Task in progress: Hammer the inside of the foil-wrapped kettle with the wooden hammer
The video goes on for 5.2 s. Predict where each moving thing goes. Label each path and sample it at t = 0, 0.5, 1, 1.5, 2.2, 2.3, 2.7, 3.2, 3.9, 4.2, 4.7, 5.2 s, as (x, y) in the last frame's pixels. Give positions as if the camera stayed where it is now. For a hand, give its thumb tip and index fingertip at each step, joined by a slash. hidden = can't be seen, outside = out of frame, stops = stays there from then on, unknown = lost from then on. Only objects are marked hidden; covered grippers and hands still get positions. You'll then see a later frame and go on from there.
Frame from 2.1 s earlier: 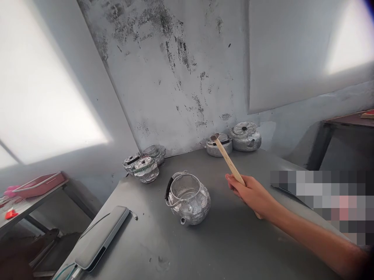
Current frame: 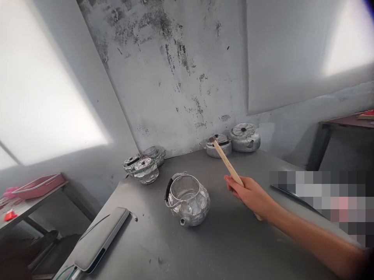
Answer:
foil-wrapped lidless kettle: (189, 201) (189, 201) (189, 201) (190, 200) (181, 194) (181, 194) (170, 178) (178, 186) stops
wooden-handled hammer: (233, 172) (219, 181) (217, 180) (220, 178) (223, 174) (223, 174) (227, 181) (219, 180) (208, 205) (204, 208) (197, 214) (200, 210)
right hand: (224, 175)/(233, 192) (218, 187)/(232, 197) (219, 188)/(235, 197) (220, 185)/(237, 195) (221, 180)/(226, 192) (221, 181)/(226, 191) (221, 180)/(220, 185) (223, 187)/(238, 202) (211, 208)/(214, 217) (204, 209)/(198, 207) (198, 219)/(184, 199) (200, 212)/(190, 196)

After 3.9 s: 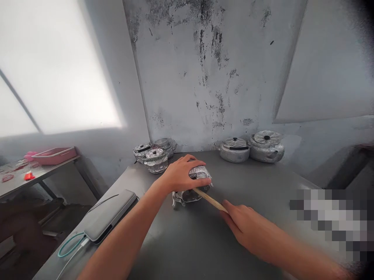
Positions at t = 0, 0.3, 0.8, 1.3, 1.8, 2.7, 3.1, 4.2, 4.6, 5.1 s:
wooden-handled hammer: (221, 208) (217, 210) (210, 215) stops
right hand: (224, 212)/(224, 221) (218, 211)/(209, 207) (211, 220)/(197, 197) (214, 213)/(203, 195) (212, 217)/(200, 197) (211, 217)/(199, 200) (210, 216)/(197, 198) (212, 215)/(200, 198) (212, 217)/(197, 201) (212, 216)/(200, 199)

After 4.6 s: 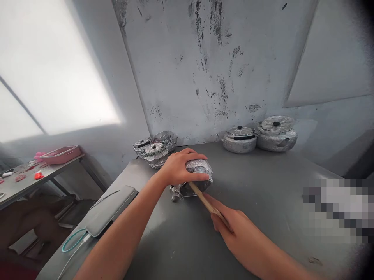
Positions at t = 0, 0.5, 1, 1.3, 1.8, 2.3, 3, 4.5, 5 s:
wooden-handled hammer: (211, 208) (212, 208) (212, 209) (212, 209) (213, 207) (213, 207) (214, 200) (227, 213) (220, 204)
left hand: (208, 177)/(208, 160) (208, 178)/(208, 161) (209, 178)/(209, 161) (209, 177)/(209, 161) (209, 178)/(209, 161) (209, 177)/(208, 160) (200, 165)/(199, 154) (206, 169)/(204, 156) (204, 166)/(202, 154)
right hand: (214, 212)/(198, 195) (214, 212)/(201, 193) (214, 212)/(199, 192) (215, 214)/(201, 195) (214, 212)/(201, 191) (214, 214)/(200, 198) (217, 209)/(212, 197) (227, 221)/(224, 223) (224, 212)/(208, 197)

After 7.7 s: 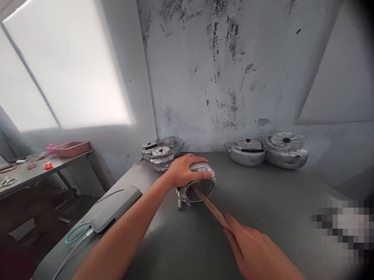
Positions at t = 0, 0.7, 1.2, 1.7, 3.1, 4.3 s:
wooden-handled hammer: (217, 217) (209, 222) (209, 220) (210, 218) (207, 219) (211, 220)

